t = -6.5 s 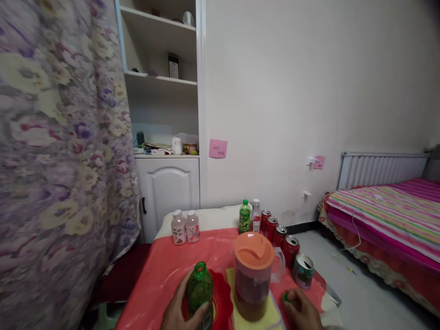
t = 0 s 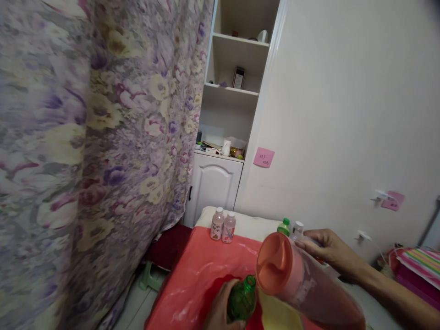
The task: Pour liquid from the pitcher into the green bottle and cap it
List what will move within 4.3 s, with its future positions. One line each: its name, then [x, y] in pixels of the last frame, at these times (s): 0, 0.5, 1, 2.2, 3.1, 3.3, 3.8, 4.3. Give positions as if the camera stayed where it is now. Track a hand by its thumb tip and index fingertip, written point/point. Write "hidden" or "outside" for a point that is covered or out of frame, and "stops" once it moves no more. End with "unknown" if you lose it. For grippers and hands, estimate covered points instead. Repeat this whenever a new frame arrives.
left hand: [246, 328]/[241, 282] outside/[239, 282] stops

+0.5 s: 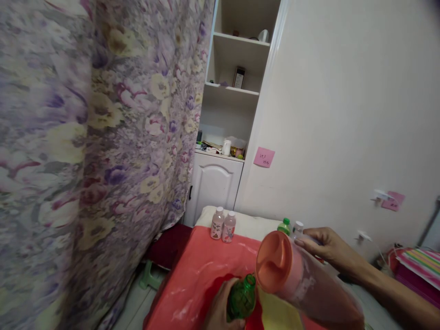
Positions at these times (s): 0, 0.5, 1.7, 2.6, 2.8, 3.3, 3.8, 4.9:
right hand: [295, 238]/[312, 253] [294, 237]/[313, 250] [296, 234]/[316, 248] [295, 233]/[316, 244] [295, 232]/[315, 244] stops

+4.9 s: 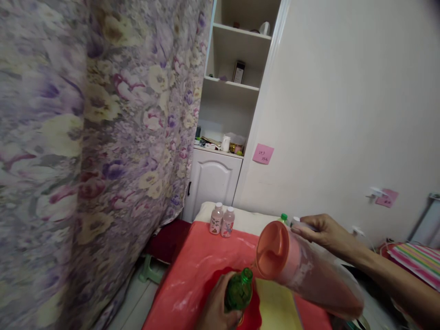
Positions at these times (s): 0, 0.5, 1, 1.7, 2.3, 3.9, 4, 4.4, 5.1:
clear pitcher with orange lid: [308, 270] [307, 269] [307, 270] [304, 271] [303, 272] [294, 295] stops
right hand: [292, 227]/[310, 239] [291, 227]/[309, 239] [290, 226]/[308, 239] [287, 227]/[306, 239] [287, 229]/[305, 241] [329, 291]/[324, 288] [324, 291]/[324, 290] [329, 289]/[319, 296] outside

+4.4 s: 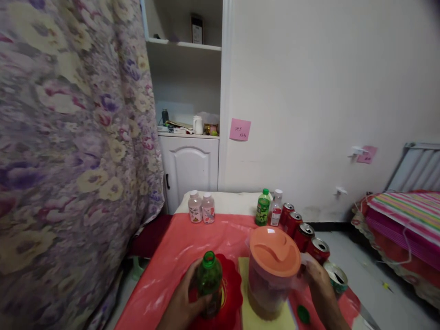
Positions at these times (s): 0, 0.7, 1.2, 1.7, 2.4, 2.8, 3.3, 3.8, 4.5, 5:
green plastic bottle: [209, 284] [210, 283] [209, 290] [204, 302] [205, 299] [210, 295] [211, 294] [210, 291] stops
green bottle cap: [303, 314] [302, 309] [275, 307] [240, 303] [219, 273] [216, 271] [215, 271] [215, 268] stops
left hand: [213, 292]/[206, 261] [215, 295]/[210, 261] [216, 306]/[211, 267] outside/[212, 274] outside/[216, 275] outside/[215, 273] [212, 327]/[215, 274] [213, 324]/[217, 276] [213, 321]/[217, 272] [215, 322]/[216, 269]
right hand: [304, 261]/[296, 268] [308, 324]/[300, 299] unknown

